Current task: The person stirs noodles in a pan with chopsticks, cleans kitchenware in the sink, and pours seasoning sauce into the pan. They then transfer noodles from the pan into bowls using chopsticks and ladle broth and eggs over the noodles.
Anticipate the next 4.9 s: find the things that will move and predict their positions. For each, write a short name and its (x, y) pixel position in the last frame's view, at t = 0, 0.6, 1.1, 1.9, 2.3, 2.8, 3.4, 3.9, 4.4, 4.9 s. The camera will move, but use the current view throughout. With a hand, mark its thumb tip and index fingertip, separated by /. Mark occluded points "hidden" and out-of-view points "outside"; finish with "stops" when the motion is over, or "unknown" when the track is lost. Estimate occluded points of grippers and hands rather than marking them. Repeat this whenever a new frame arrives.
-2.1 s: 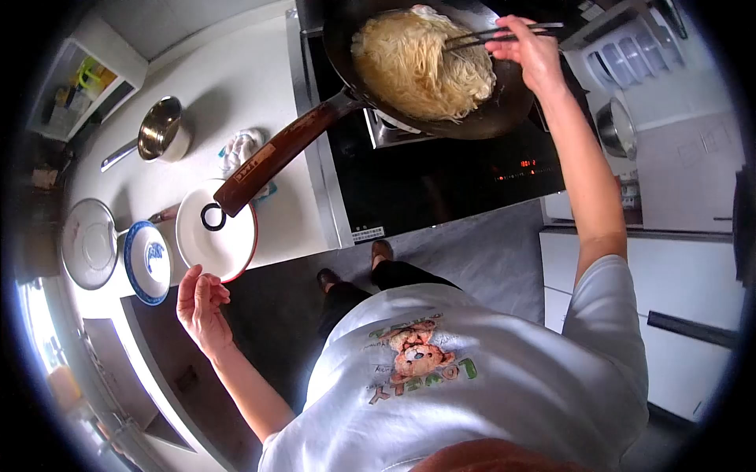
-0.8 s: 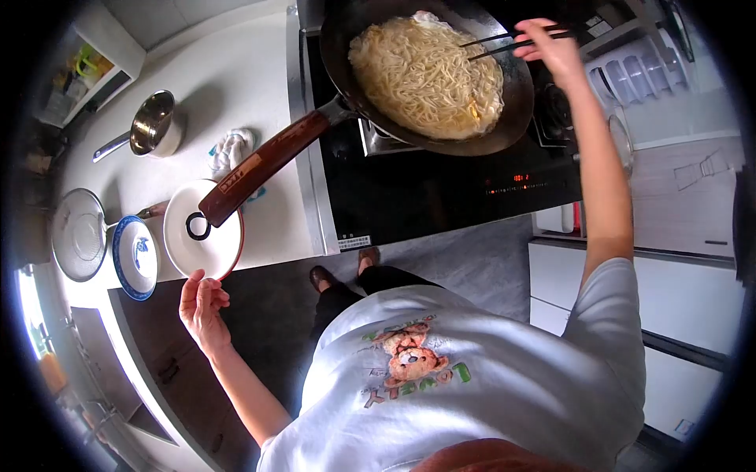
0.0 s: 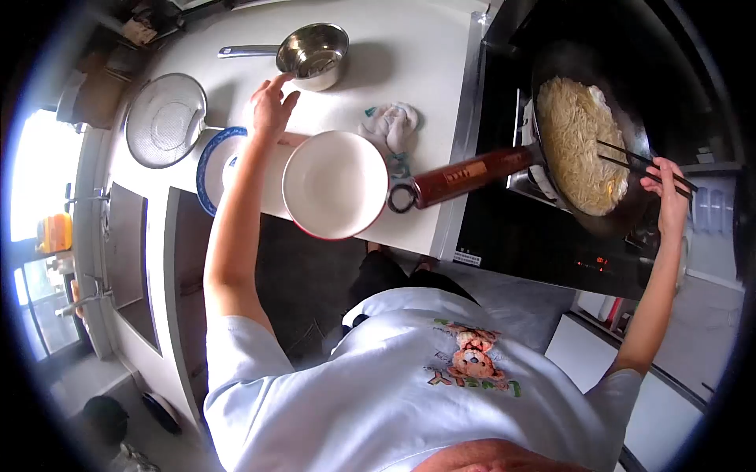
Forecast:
long black chopsticks: (645, 168) (641, 173) (667, 162) (130, 169) (64, 210) (65, 227) (70, 267) (68, 273) (69, 276) (118, 198)
small steel saucepan: (314, 57) (308, 40) (237, 47) (91, 254) (79, 312) (87, 344) (100, 409) (101, 416) (100, 420) (94, 405)
left hand: (297, 94)/(291, 79) (241, 55)/(247, 44) (201, 104)/(199, 90) (110, 314)/(101, 303) (87, 340)/(85, 328) (83, 353)/(80, 349) (86, 419)/(87, 417) unknown
right hand: (665, 162)/(656, 159) (671, 172)/(664, 170) (687, 148)/(679, 142) unknown

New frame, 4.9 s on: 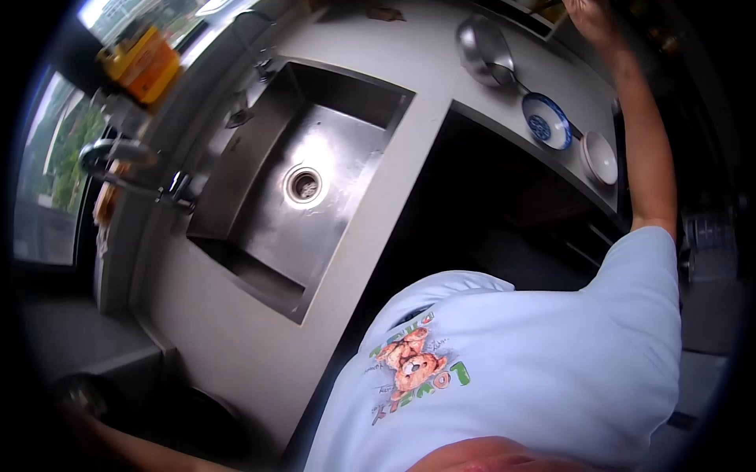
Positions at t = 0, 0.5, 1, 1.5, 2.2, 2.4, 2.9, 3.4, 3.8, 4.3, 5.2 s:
long black chopsticks: (521, 64) (564, 82) (582, 104) (552, 63) (521, 66) (516, 39) (320, 97) (322, 156) (229, 94) (254, 148) (294, 148)
steel mesh colander: (486, 51) (486, 51) (480, 47) (414, 65) (309, 128) (291, 140) (274, 193) (259, 212) (239, 206) (238, 193) (210, 171)
metal spatula with wooden handle: (523, 90) (523, 90) (523, 87) (512, 53) (484, 65) stops
small gray dishrag: (239, 111) (239, 111) (239, 111) (239, 111) (239, 111) (239, 111) (239, 111) (239, 111) (232, 115) (235, 168) (286, 191)
right hand: outside (563, 91)/(563, 87) (563, 108)/(559, 102) (555, 69)/(551, 64) (527, 74)/(522, 69) (515, 48)/(514, 46) (292, 124)/(305, 117) (281, 171)/(288, 171) (230, 105)/(233, 97) (241, 171)/(236, 172) (290, 191)/(290, 192)

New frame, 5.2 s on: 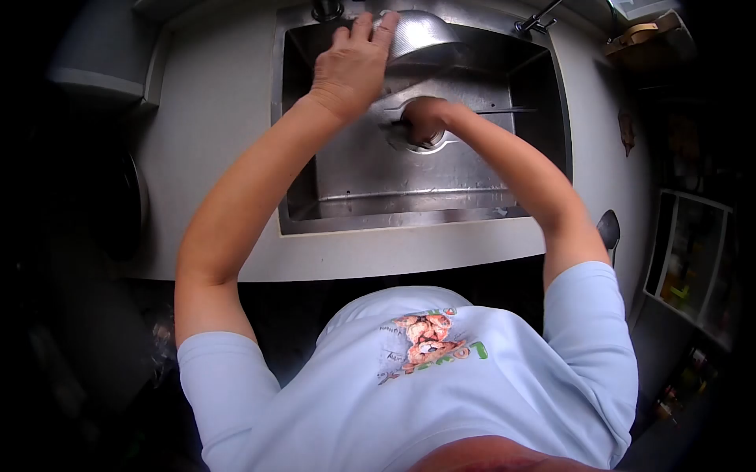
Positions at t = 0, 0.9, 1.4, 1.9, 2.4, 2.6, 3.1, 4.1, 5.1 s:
long black chopsticks: (470, 114) (512, 98) (485, 135) (405, 109) (238, 58) (199, 46) (165, 14) (477, 187) (577, 401)
steel mesh colander: (408, 38) (368, 93) (342, 87) (267, 88) (162, 96) (177, 100) (112, 60) hidden hidden
small gray dishrag: (413, 125) (463, 6) stops
left hand: (362, 58)/(390, 17) (306, 119)/(314, 101) (283, 115)/(289, 111) (228, 129)/(237, 125) (156, 113)/(159, 101) (167, 95)/(147, 60) (97, 21)/(99, 17) unknown
right hand: (419, 133)/(416, 130) (467, 63)/(460, 66) (436, 88)/(444, 98) (340, 66)/(353, 67) (180, 2)/outside (142, 24)/(147, 11) (102, 13)/outside (443, 112)/(437, 100) (592, 397)/(571, 388)

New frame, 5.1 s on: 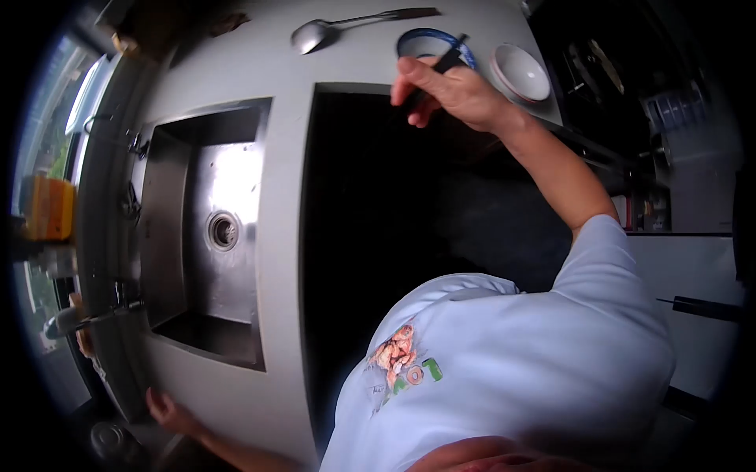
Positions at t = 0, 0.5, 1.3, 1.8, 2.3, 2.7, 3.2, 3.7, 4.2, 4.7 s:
long black chopsticks: (425, 85) (630, 151) (653, 93) (639, 70) (638, 73) (640, 75) (636, 67) (641, 69) (628, 49) (638, 62)
white bowl with red rim: (521, 73) (521, 73) (521, 73) (521, 73) (514, 77) (497, 77) (485, 65) (478, 68) stops
blue-and-white patterned bowl: (435, 50) (435, 50) (435, 50) (435, 50) (435, 50) (435, 50) (435, 50) (425, 52) (437, 42) (451, 38)
white and teal cloth: hidden (578, 63) (526, 55) (470, 19) stops
left hand: (160, 395)/(148, 389) (480, 134)/(483, 124) (522, 53)/(519, 49) (509, 20)/(506, 10) (523, 78)/(502, 77) (509, 83)/(496, 74) (502, 63)/(491, 64) (430, 76)/(427, 79) (433, 67)/(433, 71) (442, 63)/(438, 69)
right hand: (404, 63)/(403, 102) (655, 149)/(646, 152) (669, 103)/(665, 99) (641, 66)/(637, 66) (645, 70)/(639, 69) (646, 71)/(640, 71) (641, 64)/(635, 63) (646, 65)/(642, 64) (635, 45)/(632, 45) (647, 59)/(642, 58)

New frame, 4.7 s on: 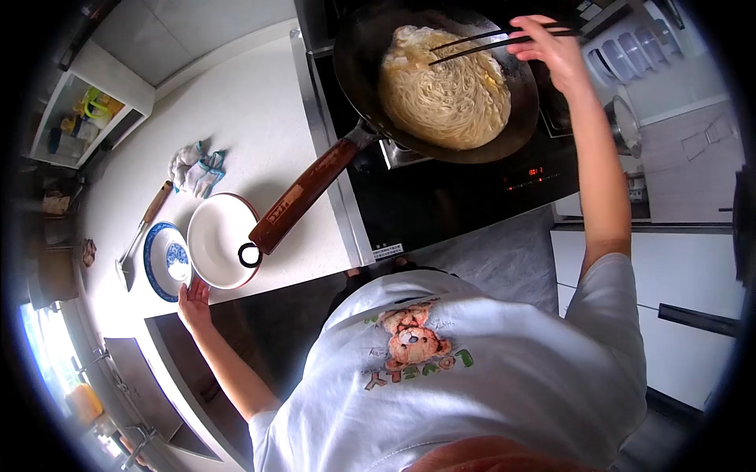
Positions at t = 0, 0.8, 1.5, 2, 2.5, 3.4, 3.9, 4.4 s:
long black chopsticks: (502, 40) (553, 85) (507, 64) (548, 86) (527, 62) (626, 240) (622, 140) (533, 88)
white bowl with red rim: (223, 241) (223, 241) (223, 241) (223, 241) (227, 240) (269, 230) stops
pale yellow noodles: (444, 88) (438, 92) (440, 85) (441, 89) (443, 87) (466, 88) (466, 88) (456, 86)
left hand: (181, 284)/(188, 279) (182, 284)/(188, 278) (178, 279)/(186, 272) (174, 284)/(190, 276) (196, 276)/(205, 265) (210, 289)/(224, 281) (213, 265)/(198, 251) (269, 198)/(271, 159)
right hand: (524, 22)/(513, 22) (567, 61)/(559, 66) (514, 50)/(502, 53) (555, 61)/(546, 68) (534, 51)/(523, 51) (671, 151)/(664, 163) (644, 119)/(630, 118) (547, 70)/(534, 76)

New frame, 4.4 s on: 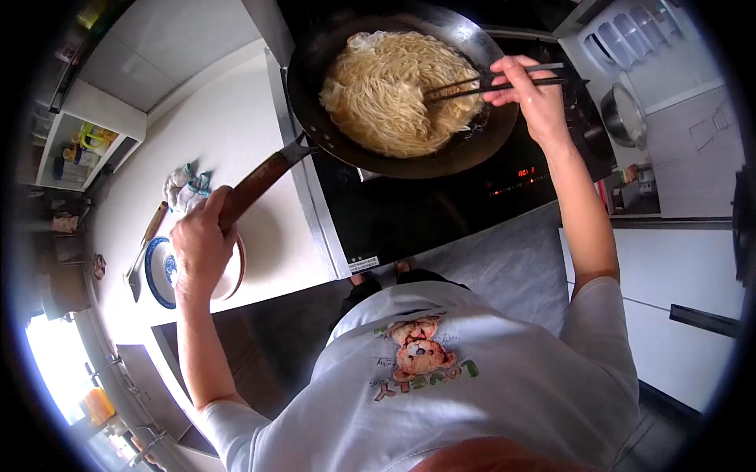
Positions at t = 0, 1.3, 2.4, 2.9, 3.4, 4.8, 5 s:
long black chopsticks: (494, 83) (493, 61) (610, 296) (599, 166) (491, 79) (503, 79) (505, 80)
left hand: (228, 226)/(225, 191) (206, 176)/(206, 144) (225, 279)/(214, 267) (249, 291)/(239, 282) (245, 304)/(243, 299) (179, 280)/(183, 287) (108, 177)/(106, 178)
right hand: (507, 60)/(496, 69) (515, 32)/(500, 40) (666, 146)/(654, 177) (632, 109)/(619, 118) (507, 65)/(494, 63) (549, 62)/(528, 68) (553, 66)/(531, 72)

